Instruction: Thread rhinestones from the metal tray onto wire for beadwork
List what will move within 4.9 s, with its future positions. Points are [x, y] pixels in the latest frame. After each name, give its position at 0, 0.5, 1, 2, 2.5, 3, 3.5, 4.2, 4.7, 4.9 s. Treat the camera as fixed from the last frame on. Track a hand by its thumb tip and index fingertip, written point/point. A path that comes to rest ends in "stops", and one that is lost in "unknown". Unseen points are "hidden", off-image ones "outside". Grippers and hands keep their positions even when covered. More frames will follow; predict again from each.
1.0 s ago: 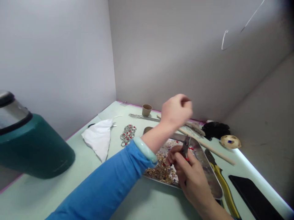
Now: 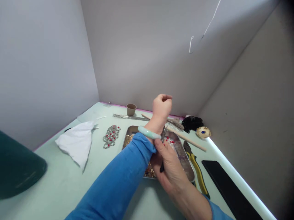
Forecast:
small needle-nose pliers: [164, 138] [151, 148] [158, 141] [160, 139] [157, 140] [153, 143] [154, 143] [153, 143] [157, 140] [166, 134]
left hand: [170, 100]/[173, 98] [160, 101]/[164, 99] [161, 112]/[164, 113] [144, 148]/[143, 148] [148, 140]/[151, 146] [148, 136]/[148, 144] [148, 135]/[149, 144] [148, 137]/[148, 143] [144, 129]/[152, 140] [141, 126]/[152, 135]
right hand: [156, 138]/[153, 134] [142, 151]/[141, 141] [151, 143]/[151, 145] [154, 140]/[154, 145] [154, 141]/[153, 145] [153, 146]/[151, 149] [153, 146]/[153, 151] [152, 146]/[153, 151] [154, 143]/[155, 150] [161, 137]/[159, 141]

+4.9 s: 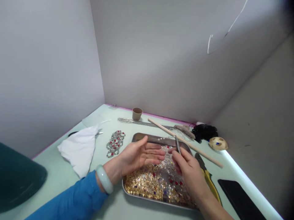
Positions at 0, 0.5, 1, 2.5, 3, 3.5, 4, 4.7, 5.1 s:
small needle-nose pliers: [178, 147] [183, 146] [164, 134] [172, 138] [171, 140] [168, 146] [164, 151] [157, 156] [159, 157]
thin wire threaded with rhinestones: hidden [171, 134] hidden hidden [158, 130] [155, 140] [149, 140] [142, 143] [144, 144]
left hand: [149, 136]/[162, 148] [171, 168]/[158, 176] outside [181, 201]/[174, 194] [163, 174]/[160, 182] [150, 149]/[147, 146] [142, 138]/[143, 145] [138, 135]/[141, 138] [142, 139]/[143, 145]
right hand: [173, 151]/[170, 155] [178, 148]/[174, 151] [157, 138]/[155, 141] [165, 143]/[163, 146] [163, 144]/[161, 147] [166, 151]/[167, 160] [161, 156]/[166, 166] [156, 163]/[159, 173] [157, 162]/[156, 170]

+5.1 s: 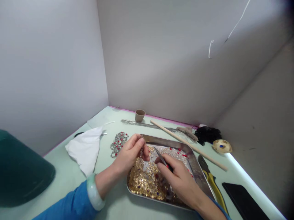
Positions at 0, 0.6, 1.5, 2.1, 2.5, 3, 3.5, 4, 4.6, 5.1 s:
small needle-nose pliers: [161, 158] [160, 158] [161, 157] [161, 158] [160, 158] [160, 157] [159, 159] [161, 157] [165, 152] [165, 153]
thin wire threaded with rhinestones: [147, 144] [150, 147] [151, 147] [152, 147] [151, 147] [152, 148] [151, 149] [150, 148] [154, 146] [153, 146]
left hand: [145, 139]/[146, 146] [152, 149]/[152, 156] [153, 150]/[155, 157] [152, 151]/[153, 158] [150, 152]/[152, 155] [152, 152]/[152, 159] [151, 153]/[152, 157] [152, 151]/[155, 151] outside outside
right hand: [159, 163]/[159, 170] [159, 162]/[159, 169] [159, 162]/[163, 170] [160, 162]/[163, 172] [159, 162]/[163, 172] [158, 163]/[162, 172] [158, 164]/[160, 172] [161, 161]/[162, 169] [164, 159]/[171, 168] [164, 159]/[168, 168]

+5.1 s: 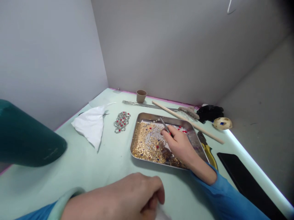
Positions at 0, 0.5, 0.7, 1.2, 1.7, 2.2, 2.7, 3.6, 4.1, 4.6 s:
small needle-nose pliers: [165, 126] [165, 128] [164, 128] [164, 128] [162, 129] [162, 129] [162, 130] [172, 125] [169, 127] [168, 128]
thin wire threaded with rhinestones: [154, 121] [152, 121] [152, 122] [152, 119] [153, 119] [154, 120] [153, 120] [162, 120] [158, 121] [155, 120]
right hand: [165, 131]/[167, 138] [164, 131]/[165, 138] [164, 131]/[165, 137] [163, 131]/[165, 138] [161, 132]/[163, 139] [161, 133]/[163, 139] [160, 133]/[162, 140] [165, 129]/[164, 132] [163, 130]/[162, 133] [165, 131]/[162, 134]

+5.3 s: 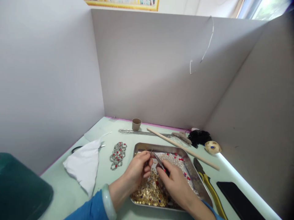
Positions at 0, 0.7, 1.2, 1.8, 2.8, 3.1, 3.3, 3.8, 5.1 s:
right hand: [159, 167]/[159, 173] [160, 166]/[160, 172] [159, 167]/[160, 175] [158, 168]/[161, 175] [158, 169]/[161, 177] [157, 169]/[162, 178] [157, 170]/[159, 178] [158, 167]/[162, 176] [159, 167]/[162, 174]

